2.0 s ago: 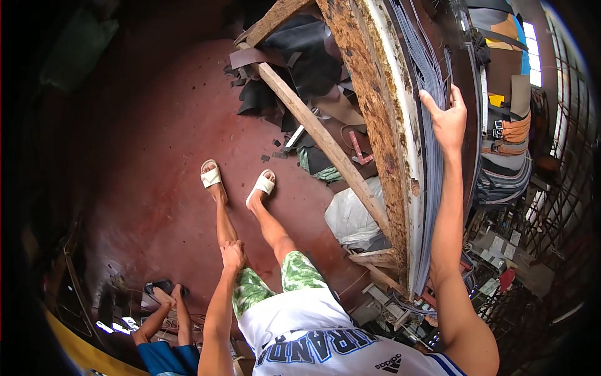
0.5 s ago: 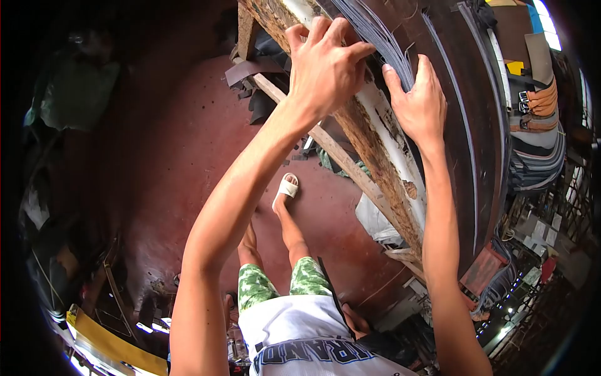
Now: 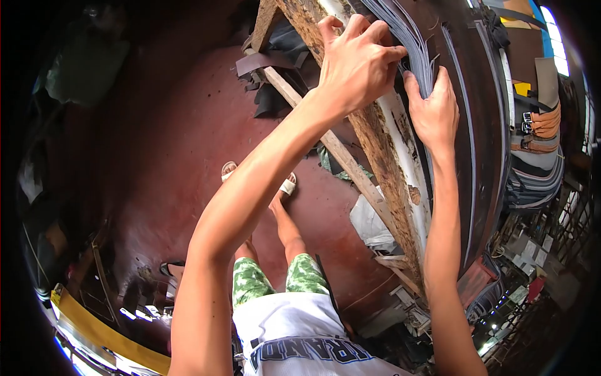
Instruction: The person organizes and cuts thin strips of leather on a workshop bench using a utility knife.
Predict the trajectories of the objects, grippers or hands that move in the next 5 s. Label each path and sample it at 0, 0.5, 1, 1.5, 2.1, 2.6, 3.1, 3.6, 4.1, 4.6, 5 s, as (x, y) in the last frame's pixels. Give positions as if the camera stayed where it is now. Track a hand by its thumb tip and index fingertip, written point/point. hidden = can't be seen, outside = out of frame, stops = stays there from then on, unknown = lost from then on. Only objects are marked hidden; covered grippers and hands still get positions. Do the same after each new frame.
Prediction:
bundle of long gray leather strips: (425, 83) (429, 81) (431, 80) (425, 84) (422, 84) (418, 99) (420, 117) (420, 137) (420, 140) (425, 151) (431, 147)
left hand: (392, 62)/(404, 53) (396, 59)/(408, 55) (401, 64)/(406, 55) (397, 60)/(397, 52) (401, 51)/(429, 62) (403, 42)/(423, 40) (201, 241)/(201, 239) (227, 235)/(230, 233) (237, 242)/(240, 241) (239, 240)/(239, 239) (219, 234)/(222, 229)
right hand: (407, 74)/(431, 72) (411, 71)/(435, 68) (414, 73)/(436, 70) (407, 73)/(435, 66) (403, 74)/(429, 58) (417, 75)/(427, 74) (420, 76)/(431, 73) (416, 80)/(434, 72) (414, 79)/(431, 73) (429, 73)/(431, 76) (424, 72)/(431, 77)

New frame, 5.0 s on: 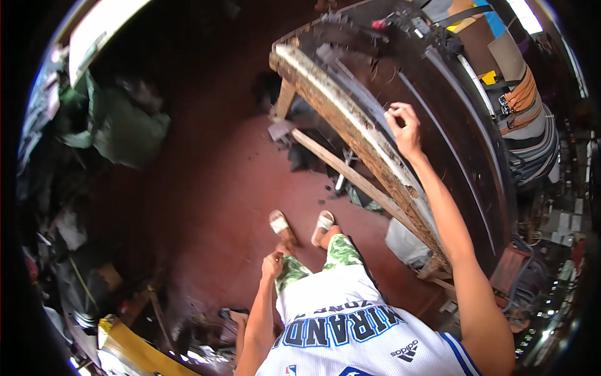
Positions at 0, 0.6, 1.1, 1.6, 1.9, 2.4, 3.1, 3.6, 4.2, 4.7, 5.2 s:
bundle of long gray leather strips: (404, 155) (426, 163) (433, 159) (449, 167) (442, 158) (444, 154) (437, 158) (437, 158) (438, 159) (439, 159) (435, 152)
utility knife with dark handle and teal blade: hidden hidden (381, 17) (400, 67) (405, 99) (407, 108) (406, 103) (409, 100) (406, 104) stops
left hand: (280, 257)/(282, 254) (377, 32)/(373, 33) (382, 22)/(373, 15) (404, 78)/(397, 77) (401, 105)/(402, 92) (405, 121)/(408, 102) (405, 113)/(408, 97) (411, 106)/(412, 92) (410, 112)/(409, 96) (409, 115)/(410, 97) (409, 109)/(405, 99)
right hand: (386, 114)/(391, 115) (388, 115)/(393, 110) (383, 122)/(390, 108) (404, 120)/(409, 117) (397, 125)/(403, 119) (398, 125)/(402, 119) (390, 127)/(395, 125) (391, 127)/(395, 120) (390, 129)/(394, 124) (391, 128)/(395, 125) (391, 125)/(392, 116)

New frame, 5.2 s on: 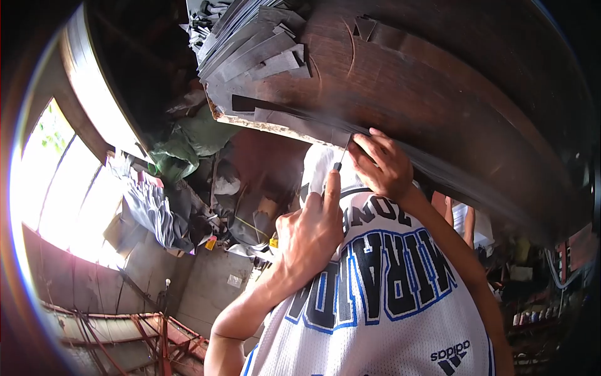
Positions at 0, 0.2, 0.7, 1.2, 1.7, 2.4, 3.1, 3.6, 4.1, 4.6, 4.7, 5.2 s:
utility knife with dark handle and teal blade: (337, 167) (334, 166) (342, 156) (342, 154) (335, 167) (338, 164) (336, 162) (337, 157) (337, 162) (334, 164) (334, 163) (343, 146)
left hand: (328, 204)/(333, 172) (323, 201)/(331, 170) (335, 202)/(335, 160) (335, 185)/(334, 159) (328, 201)/(330, 172) (329, 205)/(332, 169) (330, 207)/(330, 164) (328, 183)/(328, 160) (329, 191)/(334, 165) (326, 194)/(333, 166) (326, 196)/(331, 164) (334, 186)/(336, 148)
right hand: (355, 158)/(351, 147) (352, 161)/(348, 151) (354, 165)/(348, 157) (354, 156)/(353, 151) (359, 142)/(359, 138) (354, 151)/(354, 144) (354, 154)/(354, 149) (351, 160)/(351, 150) (361, 141)/(361, 136) (358, 145)/(357, 139) stops

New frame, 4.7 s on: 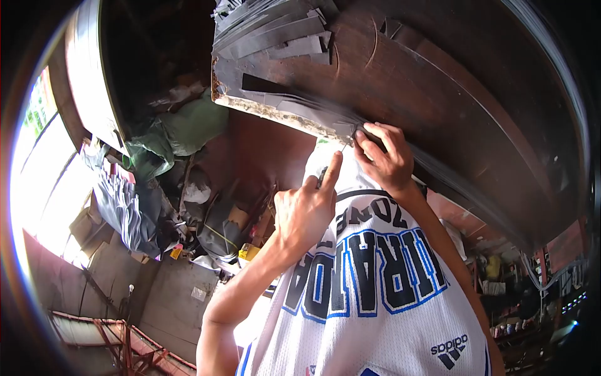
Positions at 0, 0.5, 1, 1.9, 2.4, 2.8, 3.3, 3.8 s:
utility knife with dark handle and teal blade: (338, 153) (346, 139) (345, 142) (340, 155) (345, 145) (343, 146) (340, 153) (346, 146)
left hand: (326, 189)/(336, 154) (332, 181)/(340, 140) (335, 175)/(342, 143) (324, 202)/(334, 160) (335, 179)/(338, 146) (331, 189)/(338, 147) (326, 192)/(336, 158) (334, 191)/(339, 151)

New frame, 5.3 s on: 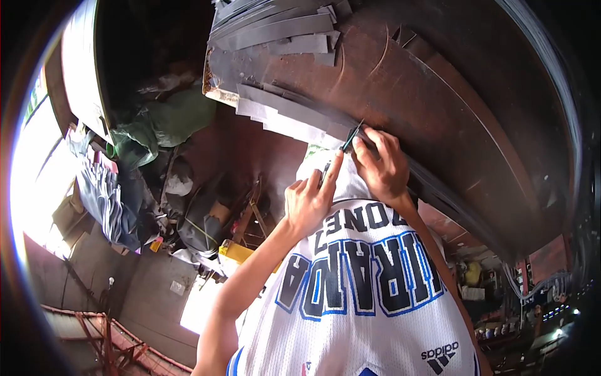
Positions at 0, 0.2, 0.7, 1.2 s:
left hand: (330, 186)/(339, 154) (337, 175)/(347, 147) (331, 181)/(345, 150) (327, 194)/(337, 151)
right hand: (360, 151)/(355, 140) (366, 141)/(364, 131) (372, 136)/(370, 126) (355, 150)/(352, 141)

